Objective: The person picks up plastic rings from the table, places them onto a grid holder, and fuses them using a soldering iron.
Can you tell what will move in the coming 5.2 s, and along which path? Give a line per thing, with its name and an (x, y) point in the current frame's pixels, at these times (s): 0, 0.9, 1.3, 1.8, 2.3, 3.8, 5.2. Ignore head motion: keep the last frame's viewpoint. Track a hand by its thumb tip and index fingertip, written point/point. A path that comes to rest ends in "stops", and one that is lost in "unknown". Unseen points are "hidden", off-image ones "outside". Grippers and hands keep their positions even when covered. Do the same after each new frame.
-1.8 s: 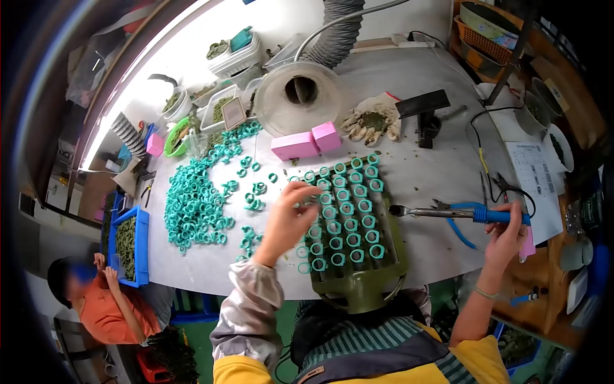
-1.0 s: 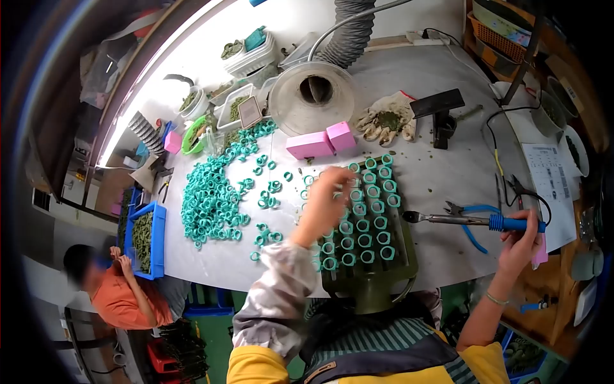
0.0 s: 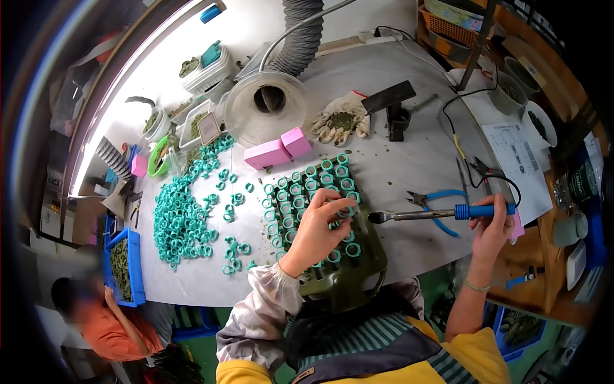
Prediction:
blue-handled soldering iron: (443, 213) (448, 219) (446, 220) (452, 224) (451, 223) (451, 228) (448, 234)
teal plastic ring: hidden hidden (245, 243) (298, 226) (258, 227) (368, 228) (375, 243)
left hand: (346, 220)/(354, 204) (286, 209)/(285, 200) (245, 251)/(243, 239) (299, 231)/(303, 222) (253, 232)/(255, 231) (365, 238)/(372, 219) (374, 252)/(381, 236)
right hand: (501, 195)/(484, 206) (509, 198)/(494, 208) (508, 200)/(493, 210) (515, 205)/(500, 215) (514, 204)/(498, 213) (511, 205)/(496, 215) (503, 207)/(486, 220)

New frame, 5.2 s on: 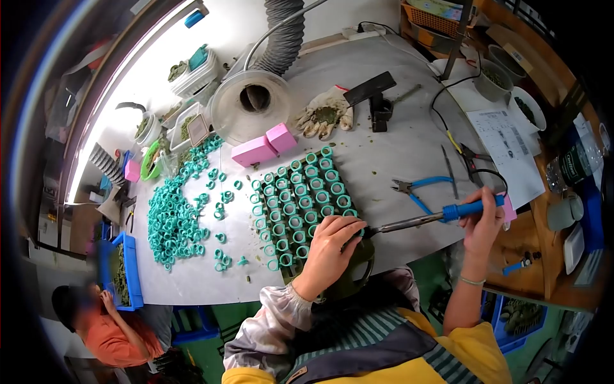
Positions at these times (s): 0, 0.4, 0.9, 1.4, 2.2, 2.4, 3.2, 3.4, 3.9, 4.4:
blue-handled soldering iron: (434, 218) (448, 214) (452, 196) (459, 188) (445, 160) (443, 158) (364, 173) (317, 178) (287, 176) (292, 182)
olive green slotted grid holder: (312, 224) (312, 224) (316, 226) (285, 238) (315, 209) stops
teal plastic ring: hidden hidden hidden hidden hidden hidden (239, 229) (247, 198) (251, 181) (250, 180)
left hand: (359, 240)/(364, 223) (358, 242)/(363, 223) (291, 295)/(291, 275) (244, 306)/(248, 272) (378, 248)/(356, 233) (375, 243)/(357, 233) (238, 232)/(238, 224) (239, 203)/(241, 195) (245, 183)/(243, 172) (239, 181)/(238, 170)
right hand: (489, 188)/(472, 202) (507, 187)/(491, 199) (516, 183)/(500, 192) (524, 186)/(509, 190) (510, 179)/(497, 176) (507, 176)/(494, 172) (433, 157)/(417, 162) (372, 156)/(357, 167) (328, 155)/(317, 165) (336, 154)/(325, 167)

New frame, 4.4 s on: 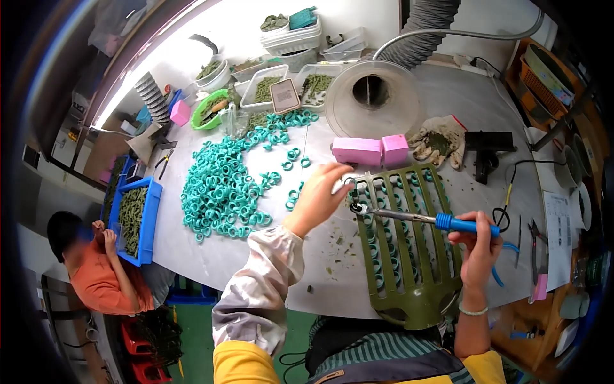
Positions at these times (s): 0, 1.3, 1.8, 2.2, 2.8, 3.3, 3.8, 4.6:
blue-handled soldering iron: (425, 219) (442, 215) (445, 213) (446, 220) (457, 221) (458, 207) (459, 222) (476, 216)
teal plastic ring: hidden hidden hidden (308, 160) (343, 170) (385, 178) stops
left hand: (345, 184)/(349, 171) (364, 189)/(372, 174) (368, 188)/(376, 175) (302, 164)/(312, 154) (346, 176)/(349, 164) (390, 182)/(395, 171) (300, 180)/(311, 180) (396, 179)/(397, 165)
right hand: (483, 214)/(464, 218) (495, 218)/(477, 222) (497, 215)/(478, 220) (500, 218)/(483, 223) (510, 223)/(492, 227) (502, 213)/(484, 216) (513, 222)/(496, 225) (524, 222)/(508, 224)

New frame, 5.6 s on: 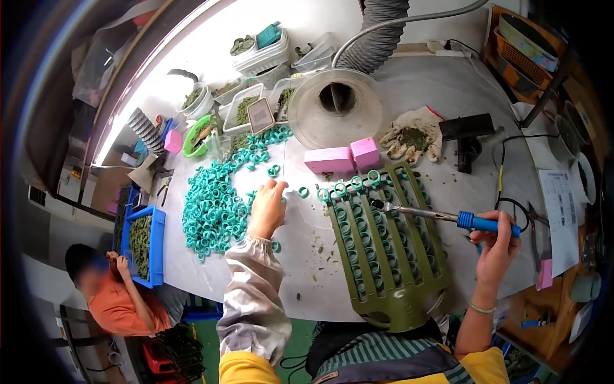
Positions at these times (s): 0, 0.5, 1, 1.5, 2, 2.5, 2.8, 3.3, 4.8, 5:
blue-handled soldering iron: (447, 217) (448, 220) (465, 208) (464, 197) (463, 212) (466, 215) (477, 208) (476, 190) (395, 223) (399, 224)
teal plastic ring: hidden (280, 193) (373, 177) (395, 171) stops
teal plastic ring: hidden hidden hidden hidden hidden (278, 181) (374, 178) (411, 165) (406, 167) (406, 167)
left hand: (281, 202)/(285, 187) (283, 197)/(283, 189) (372, 186)/(376, 169) (394, 176)/(399, 162) (272, 167)/(272, 161) (278, 183)/(280, 173) (376, 188)/(382, 170) (411, 169)/(415, 157) (324, 220)/(327, 206) (323, 219)/(327, 205)
right hand: (506, 212)/(488, 218) (507, 217)/(489, 222) (519, 212)/(501, 214) (511, 201)/(494, 204) (521, 210)/(505, 213) (526, 216)/(508, 218) (531, 213)/(514, 216) (520, 194)/(504, 197) (450, 213)/(430, 219) (455, 212)/(434, 220)

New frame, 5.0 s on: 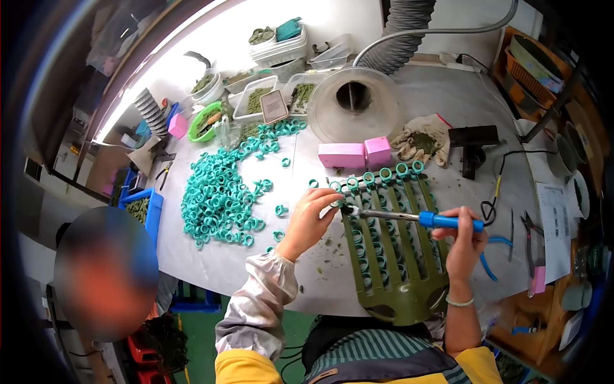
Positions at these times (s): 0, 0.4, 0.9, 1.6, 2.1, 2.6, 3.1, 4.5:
blue-handled soldering iron: (413, 217) (418, 226) (420, 232) (413, 228) (425, 241) (425, 243) (420, 243) (427, 258)
teal plastic ring: hidden (279, 209) (299, 212) (343, 217) stops
teal plastic ring: hidden hidden hidden hidden hidden (288, 229) (344, 233) (342, 233)
left hand: (336, 210)/(342, 197) (280, 207)/(284, 194) (300, 220)/(300, 207) (339, 226)/(347, 214) (282, 231)/(276, 224) (289, 237)/(291, 225) (343, 243)/(349, 229) (347, 260)/(353, 246)
right hand: (466, 209)/(445, 216) (478, 216)/(458, 223) (481, 222)/(461, 229) (463, 219)/(444, 225) (483, 228)/(465, 237) (485, 231)/(466, 239) (474, 232)/(455, 238) (483, 244)/(464, 251)

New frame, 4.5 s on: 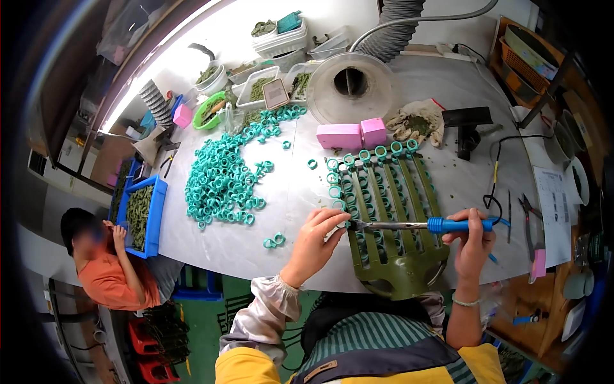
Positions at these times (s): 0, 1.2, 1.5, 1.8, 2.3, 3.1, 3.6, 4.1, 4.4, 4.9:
blue-handled soldering iron: (420, 226) (429, 236) (425, 238) (424, 239) (431, 249) (436, 258) (434, 262) (438, 259) (445, 250) (444, 231)
teal plastic ring: hidden (299, 226) (342, 237) stops
teal plastic ring: hidden hidden (269, 247) (269, 247) (270, 247) (304, 253) (328, 259) (349, 256) stops
bunch of teal plastic rings: hidden hidden hidden hidden hidden hidden hidden (234, 210) (234, 210) (269, 199)
left hand: (343, 231)/(348, 216) (299, 234)/(301, 220) (341, 246)/(347, 230) (348, 246)/(355, 232) (270, 238)/(258, 239) (304, 254)/(308, 244) (328, 269)/(332, 253) (351, 266)/(357, 251) (219, 207)/(196, 198) (265, 193)/(252, 181)
right hand: (475, 211)/(457, 219) (490, 219)/(473, 226) (484, 222)/(466, 227) (479, 222)/(460, 231) (492, 225)/(474, 236) (500, 239)/(482, 247) (497, 244)/(479, 253) (498, 240)/(481, 249) (510, 227)/(493, 237) (512, 205)/(495, 218)

